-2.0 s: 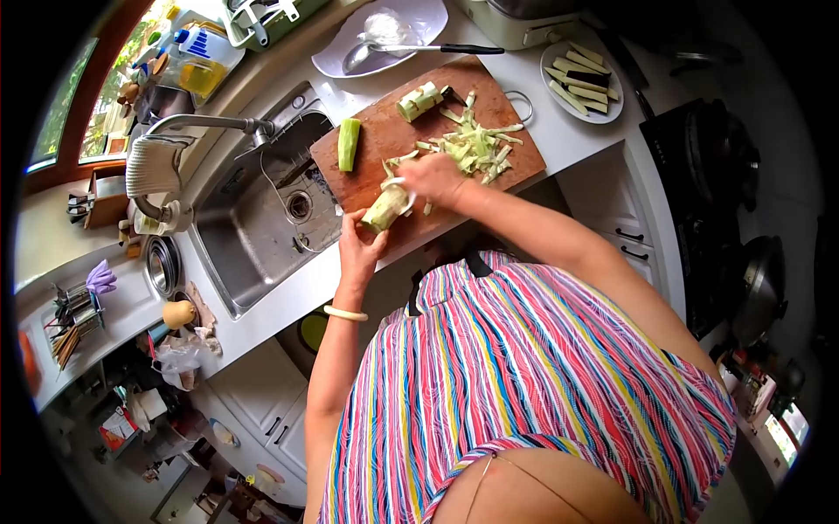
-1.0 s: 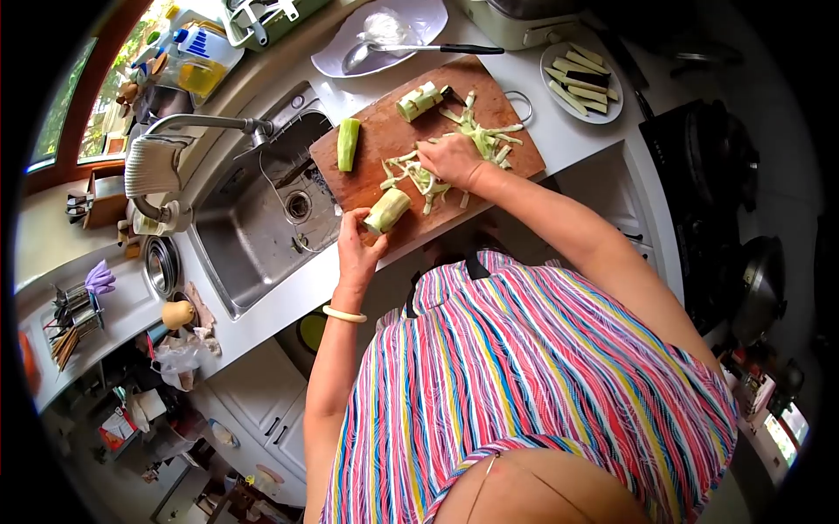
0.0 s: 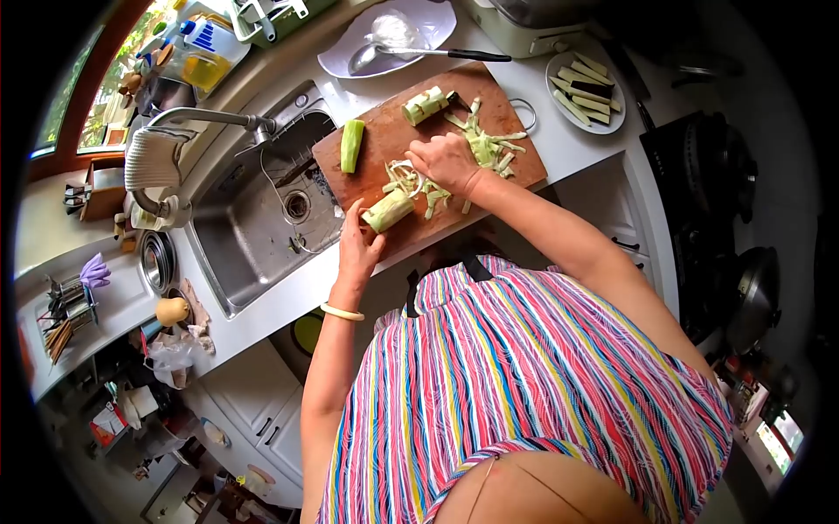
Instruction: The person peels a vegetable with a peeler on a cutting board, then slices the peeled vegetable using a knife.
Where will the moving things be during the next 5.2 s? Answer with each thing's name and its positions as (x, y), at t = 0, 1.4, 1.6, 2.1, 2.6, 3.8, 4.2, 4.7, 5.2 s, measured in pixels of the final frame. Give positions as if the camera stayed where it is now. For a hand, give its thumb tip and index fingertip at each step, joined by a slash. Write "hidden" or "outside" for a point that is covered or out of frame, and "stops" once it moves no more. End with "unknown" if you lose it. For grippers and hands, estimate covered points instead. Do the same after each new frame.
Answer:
thick pale green vegetable stalk piece: (388, 211) hidden (386, 219) (383, 223) (387, 213) (385, 209) (380, 207) (376, 214) (376, 231)
white Y-shaped peeler: (412, 176) (495, 133) (480, 140) (410, 202) (413, 180) (406, 193) (405, 185) (395, 203) (410, 211)
left hand: (381, 233)/(364, 203) (436, 159)/(434, 150) (375, 214)/(359, 185) (388, 238)/(367, 215) (388, 237)/(374, 215) (386, 216)/(378, 206) (385, 213)/(375, 209) (373, 213)/(374, 214) (376, 238)/(374, 234)
right hand: (410, 154)/(423, 157) (497, 118)/(509, 126) (478, 135)/(490, 142) (405, 193)/(410, 186) (403, 165)/(414, 165) (406, 168)/(417, 169) (405, 162)/(417, 165) (389, 181)/(400, 180) (405, 195)/(416, 193)

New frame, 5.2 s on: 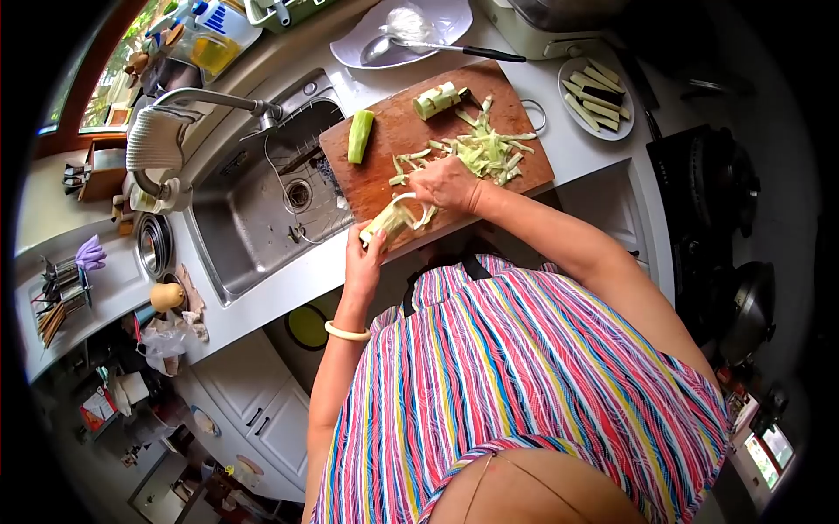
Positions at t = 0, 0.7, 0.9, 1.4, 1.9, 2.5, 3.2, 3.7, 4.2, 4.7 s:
thick pale green vegetable stalk piece: (381, 224) (381, 212) (380, 202) (381, 209) (382, 211) (380, 222) (391, 208) (388, 218) stops
white Y-shaped peeler: (417, 206) (423, 171) (411, 183) (421, 173) (393, 199) (429, 147) (448, 162) (401, 204) (432, 175) (412, 195)
left hand: (382, 231)/(379, 227) (379, 223)/(371, 212) (377, 217)/(366, 205) (364, 210)/(370, 217) (363, 210)/(374, 220) (373, 223)/(358, 216) (379, 208)/(379, 209) (386, 217)/(383, 215) (386, 223)/(374, 217) (392, 224)/(376, 213)
right hand: (413, 189)/(424, 188) (420, 159)/(429, 162) (415, 168)/(424, 170) (423, 155)/(433, 159) (395, 180)/(404, 181) (436, 129)/(446, 134) (451, 148)/(462, 153) (406, 178)/(416, 178) (428, 158)/(439, 163) (411, 175)/(421, 177)

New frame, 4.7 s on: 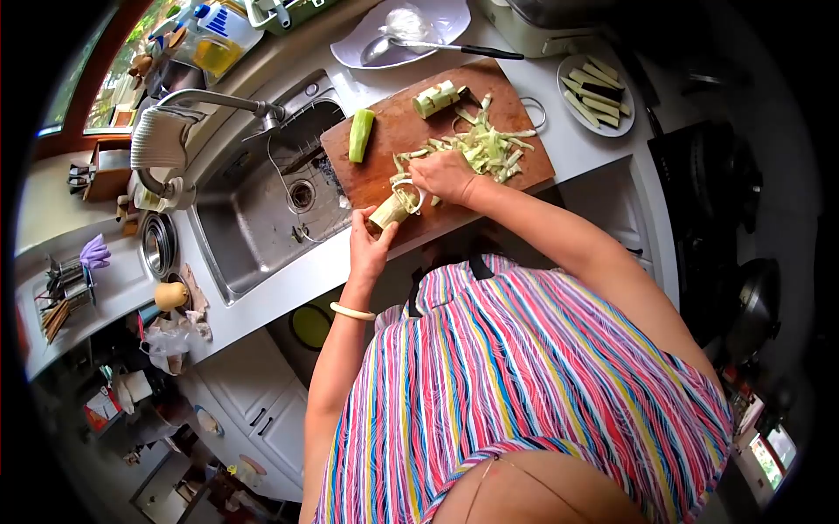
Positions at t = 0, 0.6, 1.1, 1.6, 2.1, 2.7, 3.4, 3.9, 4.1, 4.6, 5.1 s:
white Y-shaped peeler: (412, 193) (403, 192) (404, 183) (435, 163) (411, 141) stops
cleaver knife with dark handle: (644, 85) (644, 85) (644, 85) (644, 85) (644, 85) (643, 84) (667, 85) (445, 219) (436, 229) (427, 229) (394, 214)
left hand: (392, 222)/(376, 211) (388, 233)/(369, 218) (389, 231)/(370, 214) (389, 226)/(366, 209) (397, 208)/(372, 198) (399, 218)/(377, 212) (396, 225)/(389, 221) (382, 220)/(405, 216) (390, 215)/(406, 212) (395, 215)/(408, 214) (375, 212)/(391, 209)
right hand: (410, 173)/(421, 175) (407, 179)/(415, 181) (405, 167)/(416, 168) (433, 148)/(446, 151) (481, 83)/(480, 79) (649, 121)/(656, 115) (663, 119)/(670, 105) (504, 251)/(474, 226) (496, 259)/(467, 233) (486, 254)/(456, 228) (455, 233)/(426, 208)

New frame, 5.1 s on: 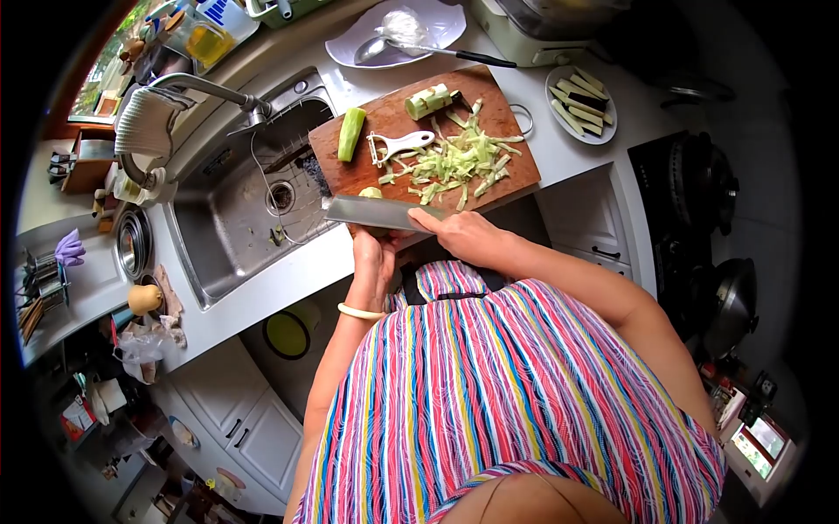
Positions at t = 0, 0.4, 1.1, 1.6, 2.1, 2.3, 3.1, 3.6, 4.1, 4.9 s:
thick pale green vegetable stalk piece: (371, 203) (360, 206) (372, 212) (382, 213) (391, 225) (388, 223) (387, 226) (377, 212) stops
cleaver knife with dark handle: (385, 214) (390, 222) (373, 211) (394, 231) (379, 202) (376, 214) (367, 203) (387, 225) stops
left hand: (364, 212)/(381, 210) (352, 210)/(371, 209) (362, 214)/(379, 214) (372, 217)/(387, 215) (376, 220)/(394, 221) (372, 220)/(392, 216) (368, 217)/(395, 219) (368, 214)/(388, 214) (370, 217)/(389, 219) (371, 221)/(389, 220)
right hand: (446, 234)/(419, 208) (445, 246)/(427, 220) (424, 226)/(413, 211) (461, 250)/(438, 226) (429, 220)/(425, 210) (441, 236)/(424, 217) (416, 222)/(414, 211) (450, 244)/(433, 224) stops

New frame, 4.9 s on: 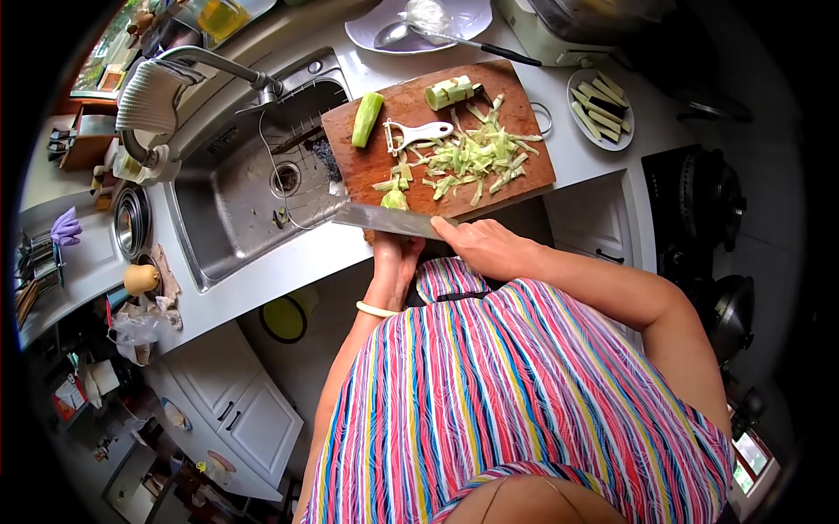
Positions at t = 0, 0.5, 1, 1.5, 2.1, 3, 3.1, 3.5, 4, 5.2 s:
thick pale green vegetable stalk piece: (395, 206) (395, 206) (389, 212) (386, 215) (384, 207) (383, 205) (383, 205) (395, 218) (386, 210) (397, 224)
cleaver knife with dark handle: (397, 221) (402, 225) (380, 208) (372, 189) (401, 227) (385, 220) (393, 222) (385, 206) (392, 228) (390, 198)
right hand: (463, 244)/(448, 224) (472, 245)/(459, 230) (436, 222)/(429, 211) (418, 209)/(421, 200) (464, 248)/(452, 231) (450, 239)/(442, 227) (459, 242)/(451, 230) (434, 226)/(433, 217) (456, 246)/(450, 236) (442, 221)/(440, 213)

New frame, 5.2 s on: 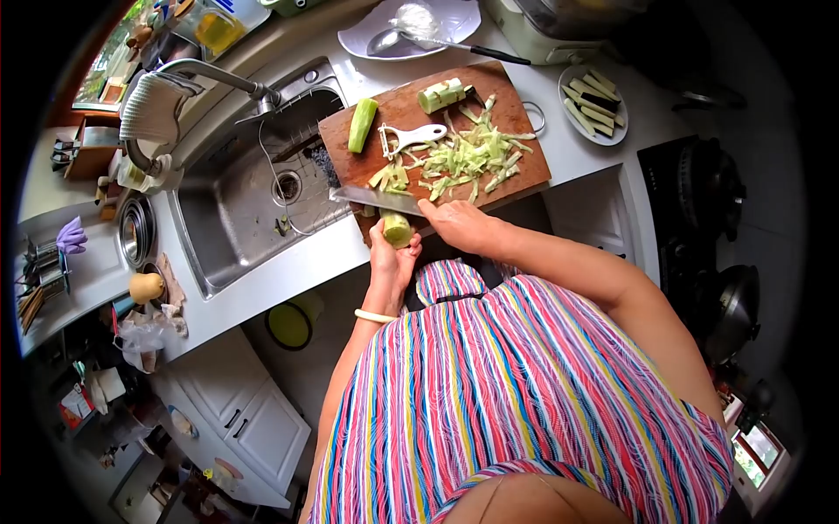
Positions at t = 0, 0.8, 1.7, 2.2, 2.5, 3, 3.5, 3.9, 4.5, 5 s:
thick pale green vegetable stalk piece: (395, 225) (386, 207) (386, 207) (386, 207) (386, 207) (340, 234) (377, 215) (399, 199) (400, 198) (394, 191)
white Y-shaped peeler: (413, 136) (413, 136) (413, 136) (413, 136) (413, 136) (413, 136) (431, 117) stops
cleaver knife with dark handle: (387, 200) (391, 187) (389, 192) (384, 188) (391, 175) (386, 184) (443, 166) (415, 185) (399, 192) (397, 204)
left hand: (379, 219)/(402, 222) (307, 193)/(291, 170) (357, 360)/(390, 239) (363, 379)/(381, 210) (317, 230)/(359, 236) (339, 239)/(363, 235) (369, 220)/(394, 221) (386, 197)/(412, 203) stops
right hand: (438, 221)/(436, 213) (429, 224)/(428, 189) (427, 226)/(423, 196) (428, 220)/(425, 195) (444, 206)/(433, 186) (431, 211)/(422, 196) (474, 204)/(472, 191) (466, 221)/(451, 198) (463, 218)/(444, 196) (467, 226)/(445, 200)

